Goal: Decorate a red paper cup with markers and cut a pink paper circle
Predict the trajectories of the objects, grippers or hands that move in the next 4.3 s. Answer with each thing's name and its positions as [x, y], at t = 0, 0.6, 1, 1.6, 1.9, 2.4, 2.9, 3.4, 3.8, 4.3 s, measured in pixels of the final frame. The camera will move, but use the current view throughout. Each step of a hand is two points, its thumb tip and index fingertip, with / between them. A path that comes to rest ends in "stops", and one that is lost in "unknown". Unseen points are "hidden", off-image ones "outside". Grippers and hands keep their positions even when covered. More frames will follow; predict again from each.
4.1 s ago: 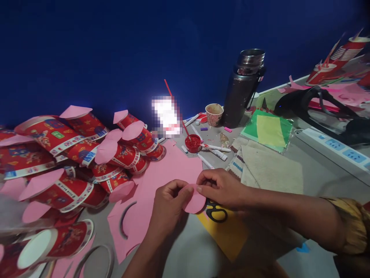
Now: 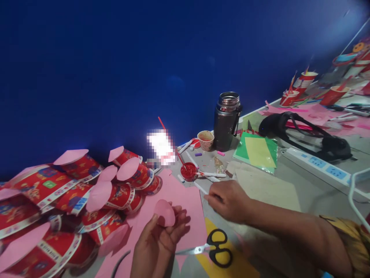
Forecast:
pink paper circle cone: [165, 212] [165, 214] [164, 213] [164, 210] [165, 216] [170, 211] [185, 214] [195, 214] stops
white glue stick: [214, 179] [214, 179] [214, 179] [214, 179] [211, 179] [202, 192] [198, 211] stops
right hand: [206, 196]/[214, 203] [218, 174]/[215, 175] [216, 167]/[214, 167] [211, 178]/[214, 175] [213, 182]/[217, 179] [205, 194]/[204, 194] [198, 215]/[195, 209] [197, 217]/[196, 210] [199, 216]/[199, 208] [202, 222]/[200, 213]

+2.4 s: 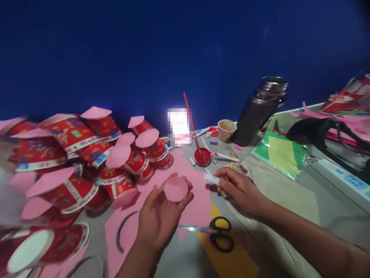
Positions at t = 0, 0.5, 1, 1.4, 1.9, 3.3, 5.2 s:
pink paper circle cone: [176, 189] [191, 196] [201, 198] [203, 198] [202, 199] [192, 204] [175, 175]
white glue stick: [213, 179] [207, 195] [209, 196] [211, 196] [210, 198] [238, 165] [229, 174]
red paper cup with white base: [52, 249] [52, 249] [52, 249] [52, 249] [52, 249] [52, 249] [46, 256]
left hand: [159, 183]/[175, 176] [173, 190]/[191, 180] [199, 220]/[200, 185] [207, 228]/[196, 184] [202, 207]/[193, 186] [189, 201]/[192, 199] [65, 246]/[11, 254]
right hand: [217, 181]/[214, 182] [208, 199]/[205, 192] [208, 200]/[207, 194] [211, 199]/[211, 193] [212, 206]/[210, 198] [237, 172]/[225, 165] [223, 179]/[226, 178]

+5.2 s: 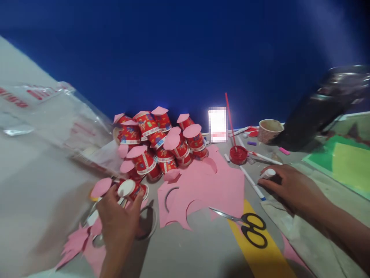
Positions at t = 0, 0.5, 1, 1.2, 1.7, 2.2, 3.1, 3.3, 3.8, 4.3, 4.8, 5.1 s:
pink paper circle cone: [209, 164] [209, 164] [209, 164] [209, 164] [209, 164] [209, 164] [217, 152] [232, 188] [228, 187] [235, 187] [236, 184] [235, 189]
white glue stick: [268, 175] [267, 174] [265, 170] [266, 170] [267, 171] [266, 172] [266, 172] [271, 169] [244, 193] [242, 191] [245, 187] [242, 192]
red paper cup with white base: [133, 192] [137, 188] [186, 195] [201, 187] [207, 188] [190, 176] [195, 176] stops
right hand: [259, 178]/[263, 178] [259, 178]/[262, 176] [259, 176]/[262, 176] [259, 177]/[263, 176] [259, 176]/[265, 178] [259, 176]/[264, 178] [261, 177]/[264, 178] [263, 174]/[267, 177] [243, 197]/[244, 202] [241, 196]/[231, 183] [243, 189]/[236, 184] [241, 196]/[234, 190]

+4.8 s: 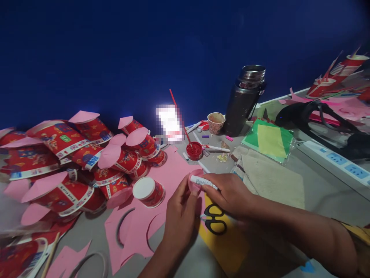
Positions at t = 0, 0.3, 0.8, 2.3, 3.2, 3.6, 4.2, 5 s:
left hand: [194, 187]/[193, 174] [190, 184]/[193, 176] [192, 185]/[191, 172] [199, 194]/[191, 176] [201, 199]/[191, 172] [202, 201]/[190, 173] [204, 200]/[190, 172] [199, 194]/[193, 173]
right hand: [202, 186]/[196, 182] [200, 193]/[196, 188] [201, 185]/[199, 188] [201, 185]/[200, 188] [203, 187]/[198, 185] [205, 180]/[199, 183] [205, 180]/[203, 185] [199, 190]/[200, 186]

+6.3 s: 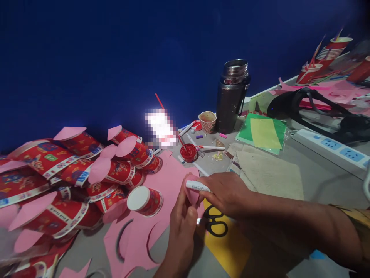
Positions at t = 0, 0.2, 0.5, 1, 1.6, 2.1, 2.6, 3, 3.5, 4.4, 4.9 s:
pink paper circle cone: [193, 188] [193, 188] [193, 190] [192, 189] [185, 194] [190, 207] stops
white glue stick: [198, 186] [200, 183] [197, 186] [200, 184] [199, 174] [202, 166] [205, 175] [194, 210] [194, 184] [189, 194] [199, 224]
red paper cup with white base: [145, 201] [145, 201] [145, 201] [145, 201] [145, 201] [145, 201] [147, 202] [167, 217] [179, 224] [182, 218] [182, 222]
right hand: [197, 194]/[194, 182] [197, 189]/[196, 185] [197, 195]/[193, 181] [198, 189]/[194, 184] [202, 174]/[210, 186] [203, 169]/[203, 174] [201, 177]/[202, 174] [189, 223]/[185, 213] [190, 185]/[190, 187] [187, 192]/[186, 196] [194, 224]/[194, 229]

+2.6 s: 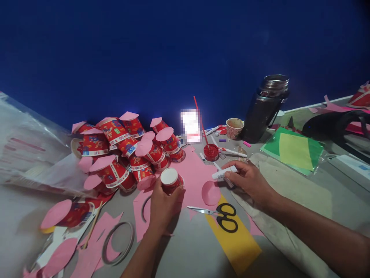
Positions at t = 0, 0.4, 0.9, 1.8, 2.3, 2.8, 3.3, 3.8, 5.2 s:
white glue stick: [224, 173] [218, 191] [218, 174] [213, 180] [219, 204] [221, 171] [216, 184] [217, 190] [206, 173]
red paper cup with white base: [171, 181] [189, 195] [198, 203] [199, 201] [198, 205] [198, 200] [193, 197] [196, 199] [186, 186]
left hand: [182, 184]/[170, 175] [192, 203]/[193, 180] [193, 214]/[202, 188] [195, 212]/[202, 185] [198, 215]/[202, 188] [196, 205]/[196, 181] [206, 204]/[197, 182] [202, 207]/[200, 183] [190, 189]/[185, 174]
right hand: [222, 173]/[221, 171] [215, 196]/[211, 190] [216, 172]/[214, 175] [212, 177]/[210, 181] [214, 203]/[213, 207] [218, 168]/[219, 172] [217, 183]/[212, 186] [215, 188]/[213, 192] [210, 182]/[206, 184]

